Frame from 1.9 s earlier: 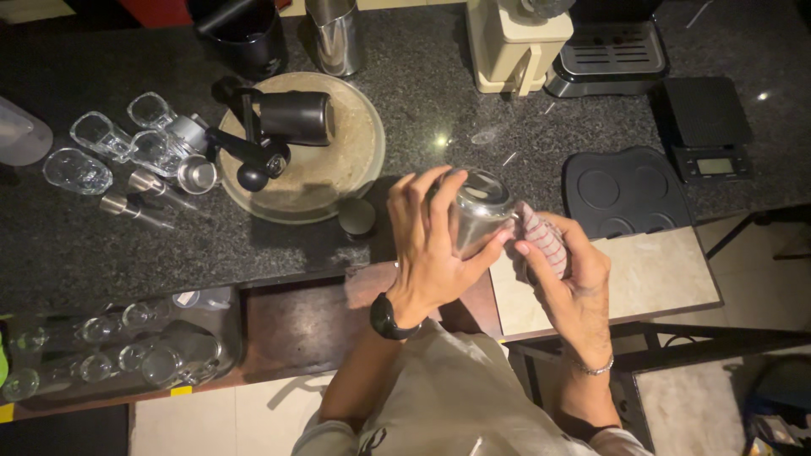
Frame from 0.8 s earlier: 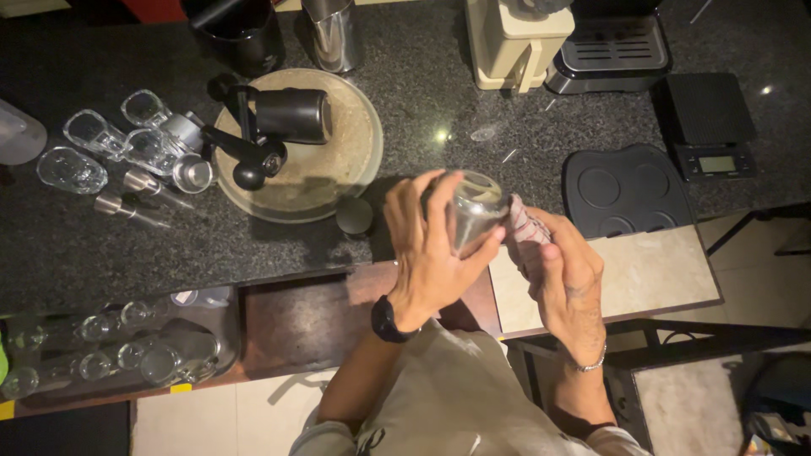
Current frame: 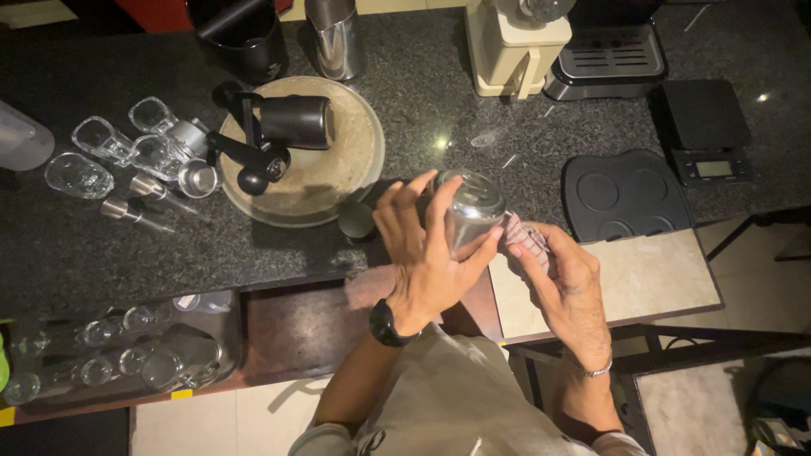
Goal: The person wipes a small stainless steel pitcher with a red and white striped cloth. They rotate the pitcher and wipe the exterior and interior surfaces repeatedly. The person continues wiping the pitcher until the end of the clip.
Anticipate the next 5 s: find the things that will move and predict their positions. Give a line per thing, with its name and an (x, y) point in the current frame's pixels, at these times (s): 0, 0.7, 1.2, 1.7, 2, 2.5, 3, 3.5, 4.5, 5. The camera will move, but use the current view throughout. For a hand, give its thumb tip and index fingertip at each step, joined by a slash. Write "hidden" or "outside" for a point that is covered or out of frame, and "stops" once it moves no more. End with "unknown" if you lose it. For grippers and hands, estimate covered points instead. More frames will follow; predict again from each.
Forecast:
stainless steel gooseneck pitcher: (468, 214) (464, 212) (465, 214) (453, 204) (449, 212) (485, 236) (503, 250) (507, 266) (507, 261) (513, 257)
red and white striped cloth: (526, 239) (526, 248) (530, 246) (521, 258) (560, 236) (523, 197) (533, 193) (517, 212) (487, 203) (484, 213)
left hand: (494, 229)/(455, 178) (492, 227)/(448, 174) (497, 231)/(452, 171) (487, 214)/(434, 163) (472, 208)/(425, 161) (496, 244)/(470, 178) (501, 263)/(476, 179) (506, 276)/(489, 177) (494, 224)/(494, 180) (487, 221)/(487, 199)
right hand: (513, 250)/(516, 233) (513, 255)/(516, 235) (521, 255)/(521, 234) (514, 273)/(514, 253) (599, 239)/(568, 231) (539, 219)/(520, 190) (561, 213)/(541, 179) (558, 201)/(506, 182) (502, 266)/(526, 182) (510, 260)/(537, 188)

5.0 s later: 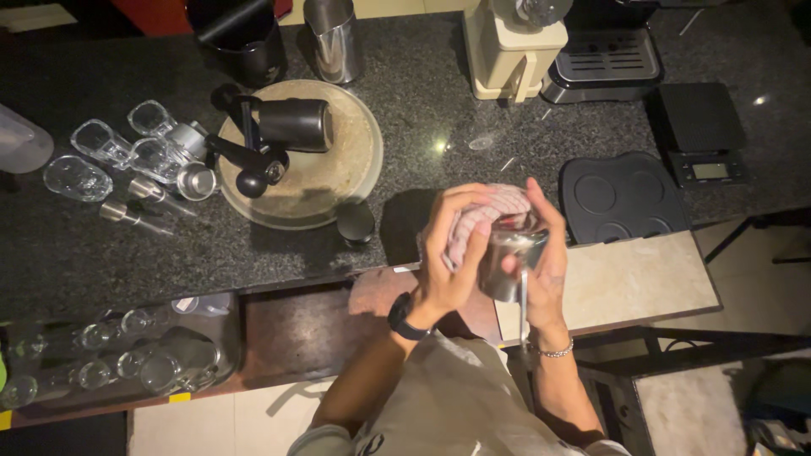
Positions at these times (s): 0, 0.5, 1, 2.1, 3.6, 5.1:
stainless steel gooseneck pitcher: (511, 258) (539, 243) (543, 247) (549, 251) (531, 264) (519, 272)
red and white striped cloth: (482, 215) (505, 221) (510, 227) (511, 245) (496, 236) (511, 246)
left hand: (485, 223)/(484, 201) (501, 278)/(494, 207) (507, 274)/(501, 206) (516, 279)/(503, 227) (505, 260)/(493, 212) (510, 257)/(526, 231)
right hand: (508, 262)/(534, 190) (549, 244)/(560, 199) (568, 263)/(570, 210) (606, 242)/(576, 204) (575, 260)/(549, 219) (557, 268)/(551, 198)

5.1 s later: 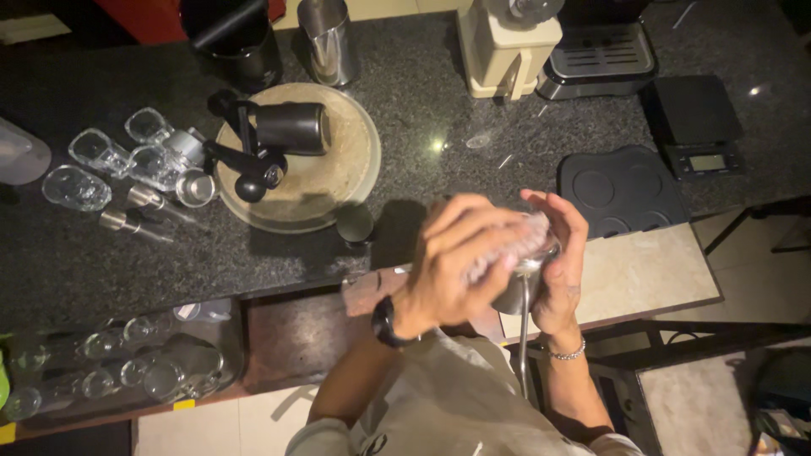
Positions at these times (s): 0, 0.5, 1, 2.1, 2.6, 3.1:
stainless steel gooseneck pitcher: (520, 271) (550, 261) (551, 271) (570, 296) (592, 292) (593, 295)
red and white striped cloth: (511, 246) (518, 254) (528, 275) (541, 301) (564, 315) (563, 303)
left hand: (510, 256)/(525, 230) (522, 282)/(517, 235) (531, 300)/(539, 260) (542, 327)/(552, 290) (565, 343)/(582, 301) (565, 326)/(579, 282)
right hand: (557, 266)/(550, 196) (614, 246)/(571, 222) (609, 258)/(568, 234) (626, 283)/(583, 262) (661, 286)/(616, 259) (656, 276)/(611, 256)

